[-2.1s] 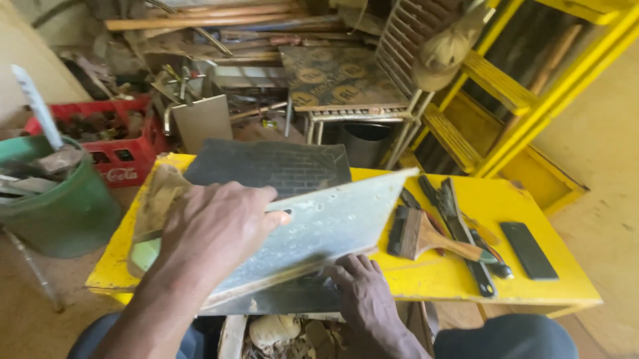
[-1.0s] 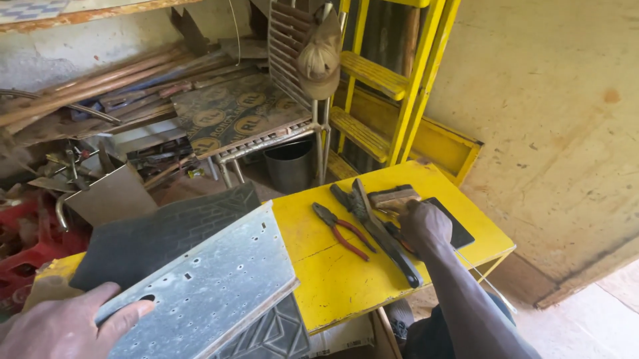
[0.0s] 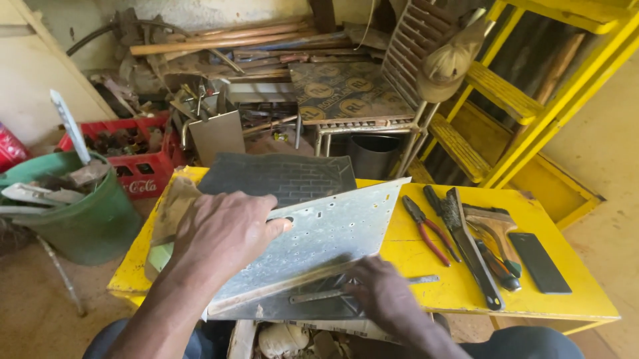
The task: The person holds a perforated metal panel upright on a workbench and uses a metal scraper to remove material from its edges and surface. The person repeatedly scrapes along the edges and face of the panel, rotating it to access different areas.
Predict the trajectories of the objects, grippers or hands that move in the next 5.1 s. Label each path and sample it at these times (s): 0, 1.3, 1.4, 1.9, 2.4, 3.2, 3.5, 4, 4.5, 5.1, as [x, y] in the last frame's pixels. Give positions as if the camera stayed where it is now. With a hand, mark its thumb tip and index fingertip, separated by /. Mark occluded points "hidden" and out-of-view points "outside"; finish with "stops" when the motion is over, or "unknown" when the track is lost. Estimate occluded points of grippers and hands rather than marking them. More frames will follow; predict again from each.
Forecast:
perforated metal panel: [290, 244] [269, 229] [272, 234] [267, 236] [265, 240] [267, 238] [268, 238] [267, 241] [267, 240] [268, 234]
long thin metal scraper: [364, 288] [396, 269] [383, 273] [379, 269] [363, 275] [350, 275] [349, 275] [374, 276] [356, 279] [370, 270]
left hand: [288, 222]/[258, 229] [306, 213]/[291, 192] [308, 213]/[293, 191] [311, 214]/[294, 197] [306, 216]/[287, 210] [310, 217]/[288, 213] [311, 217]/[289, 211] [311, 216]/[293, 211] stops
right hand: [346, 292]/[340, 281] [391, 272]/[383, 271] [386, 270]/[376, 270] [377, 271]/[367, 270] [360, 283]/[357, 273] [362, 283]/[356, 278] [362, 283]/[358, 277] [378, 275]/[370, 271] [362, 285]/[353, 277] [375, 273]/[364, 272]

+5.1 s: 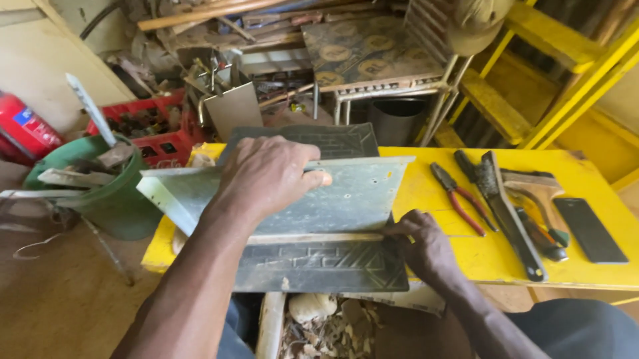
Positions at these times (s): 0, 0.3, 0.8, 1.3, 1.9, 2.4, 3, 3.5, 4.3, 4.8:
perforated metal panel: [287, 201] [285, 206] [284, 203] [285, 209] [286, 208] [285, 207] [288, 203] [300, 198] [318, 203] [315, 204]
long thin metal scraper: [391, 235] [386, 239] [373, 242] [397, 237] [382, 240] [376, 243] [369, 238] [391, 231] [413, 243] [397, 247]
left hand: [328, 180]/[310, 174] [326, 181]/[306, 176] [326, 181]/[305, 177] [323, 183]/[305, 188] [324, 180]/[307, 181] [328, 179]/[304, 179] [329, 181]/[309, 176] [344, 176]/[325, 183] [362, 177]/[340, 183] [360, 176]/[337, 184]
right hand: [396, 239]/[385, 238] [391, 241]/[375, 236] [385, 244]/[371, 239] [400, 241]/[389, 239] [392, 244]/[379, 241] [389, 247]/[377, 245] [391, 250]/[368, 235] [396, 237]/[381, 230] [392, 240]/[376, 231] [374, 255]/[366, 234]

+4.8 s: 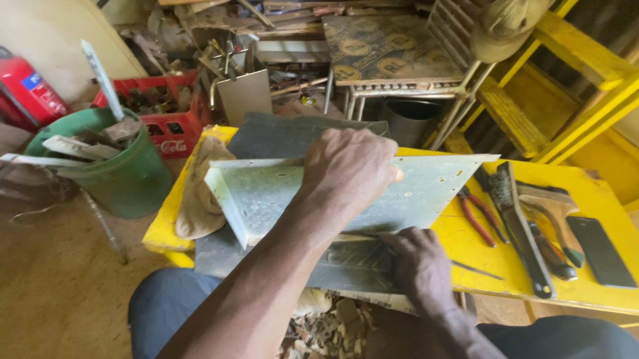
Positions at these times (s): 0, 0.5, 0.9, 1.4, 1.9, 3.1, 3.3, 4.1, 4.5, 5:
long thin metal scraper: [414, 249] [402, 246] [412, 247] [385, 246] [374, 249] [371, 248] [397, 250] [380, 252] [362, 253] [355, 253]
right hand: [390, 255]/[383, 234] [389, 253]/[370, 235] [392, 248]/[376, 238] [383, 251]/[361, 233] [371, 249]/[349, 238] [368, 255]/[344, 239] [374, 252]/[355, 238] [382, 259]/[344, 239] [357, 258]/[334, 239] [343, 257]/[327, 241]

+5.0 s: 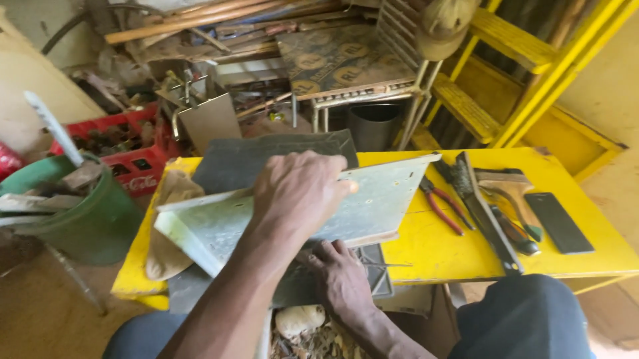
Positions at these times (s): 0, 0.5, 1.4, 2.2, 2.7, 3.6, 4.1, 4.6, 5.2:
perforated metal panel: [302, 214] [285, 219] [306, 222] [307, 214] [307, 217] [309, 211] [311, 219] [327, 213] [320, 212]
long thin metal scraper: [329, 262] [396, 250] [412, 246] [306, 264] [338, 264] [334, 262] [391, 254] [422, 248] [346, 261]
left hand: [346, 185]/[324, 194] [343, 186]/[320, 196] [355, 189]/[330, 194] [343, 190]/[329, 195] [342, 186]/[330, 197] [341, 187]/[326, 195] [318, 192]/[322, 175] [291, 195]/[278, 186] [289, 200]/[279, 203]
right hand: [318, 269]/[301, 255] [373, 252]/[362, 239] [387, 240]/[369, 232] [330, 277]/[291, 260] [336, 277]/[300, 254] [329, 273]/[291, 256] [375, 258]/[366, 257] [404, 243]/[398, 244] [329, 268]/[315, 261]

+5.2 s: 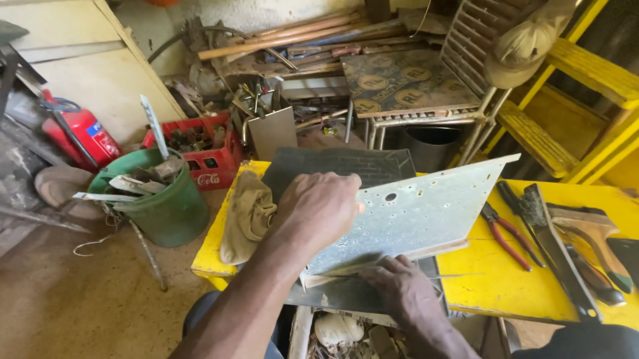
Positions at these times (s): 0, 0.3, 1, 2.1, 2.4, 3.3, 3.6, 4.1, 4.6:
long thin metal scraper: [397, 276] [382, 279] [406, 278] [405, 284] [413, 274] [393, 281] [402, 282] [403, 280] [415, 275]
right hand: [379, 281]/[366, 271] [375, 284]/[351, 275] [372, 278]/[356, 267] [377, 281]/[358, 269] [384, 280]/[357, 263] [370, 281]/[352, 274] [371, 284]/[353, 273] [377, 280]/[363, 269] [382, 274]/[363, 264]

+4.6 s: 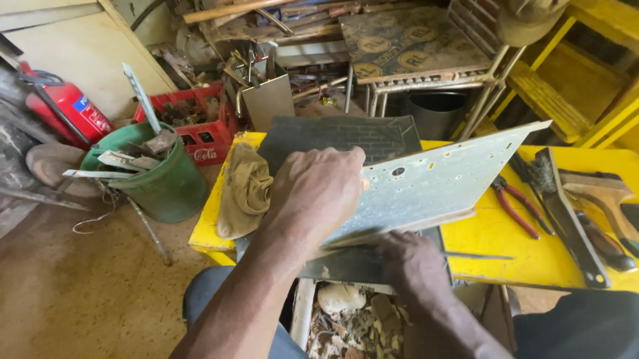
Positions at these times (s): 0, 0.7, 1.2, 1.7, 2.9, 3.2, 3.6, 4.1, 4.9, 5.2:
perforated metal panel: [393, 195] [395, 197] [394, 198] [392, 199] [386, 200] [388, 202] [390, 197] [388, 200] [387, 194] [382, 203]
long thin metal scraper: [421, 251] [409, 256] [426, 251] [408, 258] [402, 257] [396, 260] [400, 254] [396, 260] [420, 251] [405, 261]
left hand: [358, 181]/[349, 179] [353, 178]/[346, 189] [353, 184]/[347, 182] [351, 180]/[347, 184] [354, 186]/[342, 182] [356, 186]/[344, 182] [355, 187]/[344, 183] [353, 183]/[344, 182] [345, 179]/[338, 188] [347, 184]/[337, 184]
right hand: [387, 250]/[367, 241] [379, 250]/[359, 245] [388, 257]/[374, 243] [378, 252]/[359, 247] [378, 255]/[364, 251] [370, 252]/[362, 254] [380, 259]/[355, 245] [378, 254]/[358, 250] [386, 249]/[367, 241] [374, 254]/[359, 248]

